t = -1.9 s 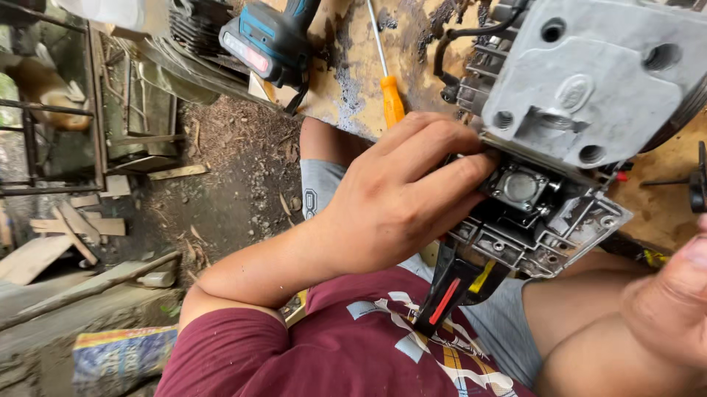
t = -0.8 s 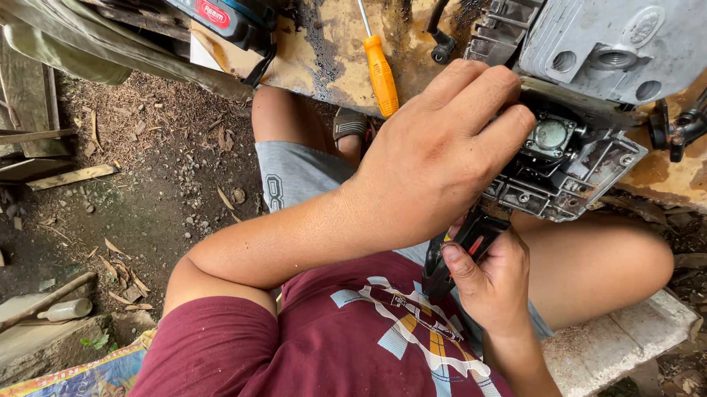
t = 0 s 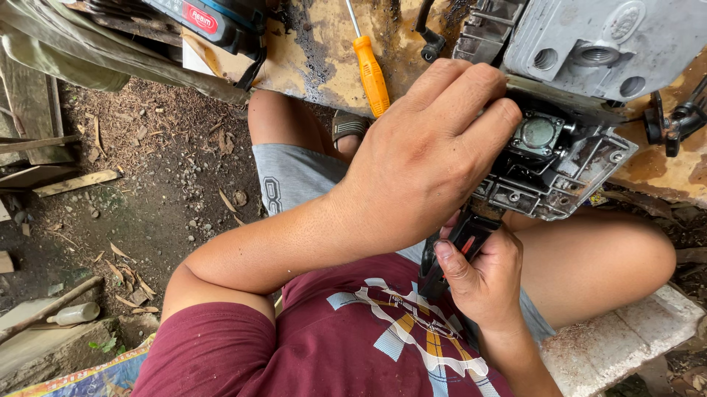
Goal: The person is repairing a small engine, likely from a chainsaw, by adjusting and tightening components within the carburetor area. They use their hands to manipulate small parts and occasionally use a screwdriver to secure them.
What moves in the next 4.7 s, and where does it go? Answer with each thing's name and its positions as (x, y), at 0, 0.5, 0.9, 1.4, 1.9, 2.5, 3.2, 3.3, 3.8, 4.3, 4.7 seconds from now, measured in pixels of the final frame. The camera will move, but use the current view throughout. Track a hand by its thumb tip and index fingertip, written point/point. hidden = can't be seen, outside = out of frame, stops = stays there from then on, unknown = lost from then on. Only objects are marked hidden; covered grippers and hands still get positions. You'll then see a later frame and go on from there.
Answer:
partly disassembled chainsaw: (574, 77) (548, 77) (540, 76) (534, 68) (534, 67) (533, 65) (578, 77) (572, 89) (566, 183) (586, 172) (588, 113)
small metal carburetor: (537, 132) (539, 129) (541, 127) (542, 124) (545, 123) (543, 124) (566, 155) (557, 176) (565, 177) (573, 144) (560, 137)
left hand: (489, 145)/(508, 114) (492, 147)/(516, 107) (492, 148)/(519, 103) (492, 146)/(519, 99) (495, 146)/(530, 97) (495, 148)/(527, 97) (504, 164)/(528, 135) (507, 171)/(529, 155) (526, 192)/(554, 166) (528, 137)/(583, 122) (513, 148)/(578, 118)
right hand: (439, 241)/(449, 229) (431, 243)/(446, 233) (431, 244)/(446, 220) (435, 244)/(448, 224) (435, 244)/(449, 226) (432, 244)/(444, 223) (452, 279)/(456, 208) (447, 278)/(455, 209) (452, 301)/(459, 224) (464, 286)/(459, 219) (515, 244)/(533, 235)

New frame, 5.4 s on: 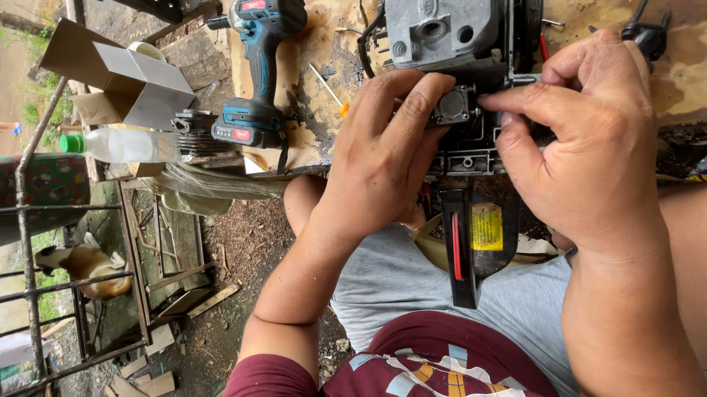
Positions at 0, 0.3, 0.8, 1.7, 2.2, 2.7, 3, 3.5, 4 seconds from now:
partly disassembled chainsaw: (453, 53) (450, 57) (449, 47) (455, 46) (461, 32) (467, 30) (464, 29) (462, 37) (463, 38)
small metal carburetor: (451, 105) (455, 109) (454, 101) (468, 112) (465, 103) (483, 95) (484, 91) (474, 103) (473, 104)
left hand: (442, 128)/(444, 80) (444, 132)/(445, 88) (450, 129)/(442, 81) (443, 135)/(469, 79) (448, 133)/(464, 64) (466, 118)/(487, 54) (467, 115)/(492, 64) (460, 126)/(477, 65) (453, 123)/(475, 61)
right hand: (512, 120)/(503, 108) (504, 124)/(505, 114) (497, 125)/(506, 107) (507, 115)/(511, 95) (514, 110)/(509, 80) (518, 112)/(517, 78) (520, 115)/(517, 75) (510, 111)/(515, 83) (509, 112)/(512, 86)

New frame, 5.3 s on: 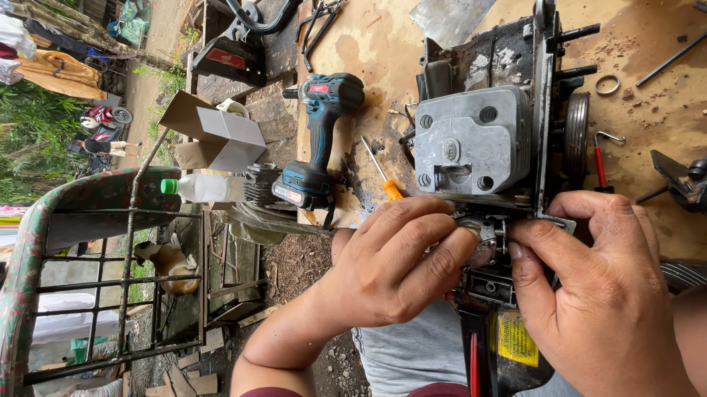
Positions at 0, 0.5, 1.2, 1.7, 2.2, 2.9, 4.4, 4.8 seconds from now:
partly disassembled chainsaw: (473, 185) (476, 184) (473, 188) (475, 191) (473, 191) (472, 190) (487, 96) (595, 225)
small metal carburetor: (479, 249) (492, 248) (480, 249) (469, 244) (470, 244) (465, 241) (520, 124) (684, 247)
left hand: (454, 264)/(470, 230) (475, 263)/(493, 218) (447, 266)/(471, 221) (470, 265)/(478, 213) (467, 258)/(481, 212) (455, 259)/(461, 218) (604, 387)/(593, 348) outside/(518, 343)
right hand: (521, 255)/(516, 229) (522, 255)/(519, 228) (515, 255)/(514, 233) (521, 257)/(515, 234) (523, 259)/(517, 222) (520, 254)/(512, 227) (614, 256)/(625, 232) outside

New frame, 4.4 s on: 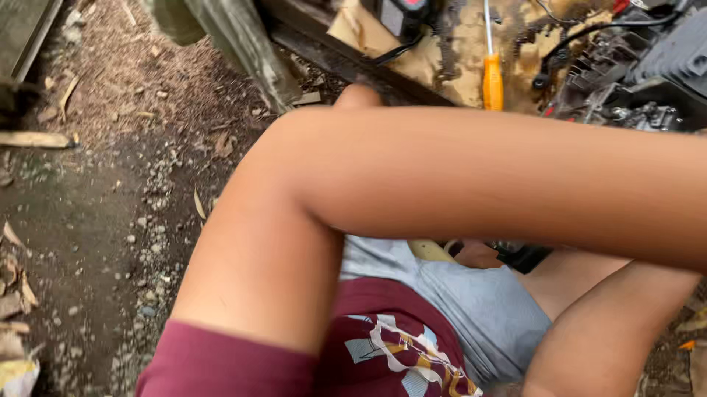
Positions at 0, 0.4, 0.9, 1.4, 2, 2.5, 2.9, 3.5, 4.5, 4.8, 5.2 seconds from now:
partly disassembled chainsaw: (641, 83) (667, 201) (682, 195) (698, 175) (682, 182) (686, 203) (687, 202) (684, 196) outside stops
small metal carburetor: (641, 117) (661, 233) (677, 235) (706, 214) (684, 210) (699, 235) (698, 235) (680, 233) outside stops
left hand: (687, 285)/(704, 261) (542, 301)/(549, 261) (596, 331)/(602, 260) (596, 326)/(608, 263) (597, 324)/(596, 268) (587, 345)/(588, 283) (588, 346)/(588, 286) (583, 343)/(594, 263) (685, 229)/outside (680, 225)/outside (662, 213)/outside
right hand: (628, 226)/(640, 214) (676, 268)/(694, 258) (669, 238)/outside outside (670, 203)/(703, 216) (693, 233)/(702, 256) (693, 231)/(703, 262) (676, 242)/outside outside outside (696, 239)/outside

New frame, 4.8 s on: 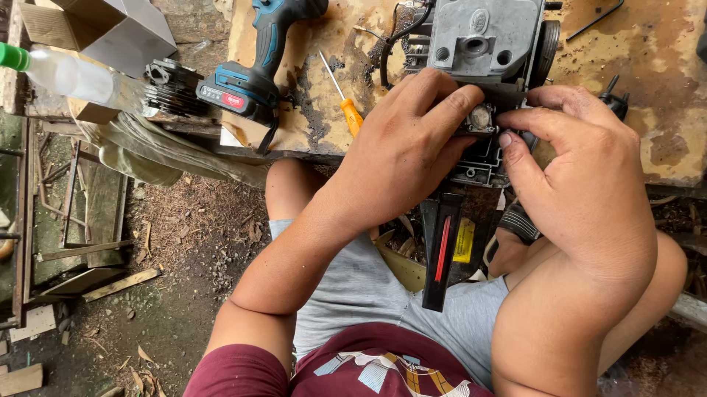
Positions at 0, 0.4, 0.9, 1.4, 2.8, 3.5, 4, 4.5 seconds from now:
partly disassembled chainsaw: (481, 68) (478, 68) (479, 65) (481, 63) (463, 77) (464, 83) (457, 88) (454, 91)
left hand: (468, 140)/(476, 95) (446, 138)/(472, 88) (454, 137)/(472, 88) (455, 135)/(466, 92) (457, 138)/(479, 97) stops
right hand: (505, 136)/(507, 109) (491, 144)/(513, 126) (511, 139)/(512, 124) (452, 259)/(476, 232) (429, 255)/(441, 238) (431, 260)/(442, 234) (428, 258)/(439, 237) (429, 260)/(439, 241)

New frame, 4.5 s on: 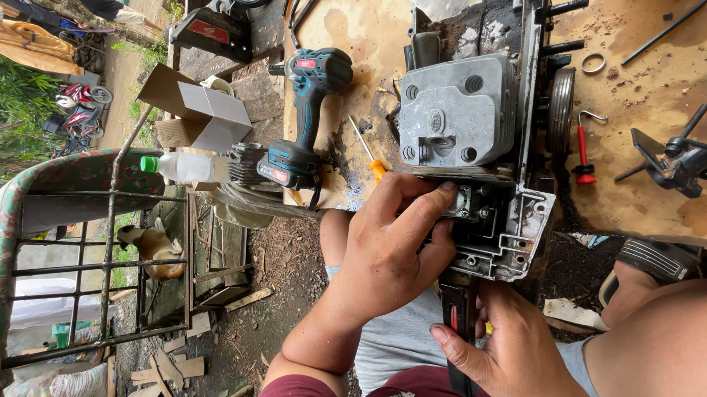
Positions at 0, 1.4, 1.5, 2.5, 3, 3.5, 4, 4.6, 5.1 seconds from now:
left hand: (443, 225)/(452, 189) (439, 230)/(449, 193) (438, 230)/(447, 193) (433, 233)/(452, 190) (438, 224)/(439, 160) (441, 226)/(449, 156) (438, 228)/(447, 157) stops
right hand: (438, 333)/(465, 305) (432, 334)/(461, 305) (432, 337)/(462, 302) (433, 342)/(459, 290) (431, 339)/(462, 290) (436, 327)/(457, 285) (437, 330)/(455, 286) (436, 331)/(457, 292) (435, 331)/(456, 295)

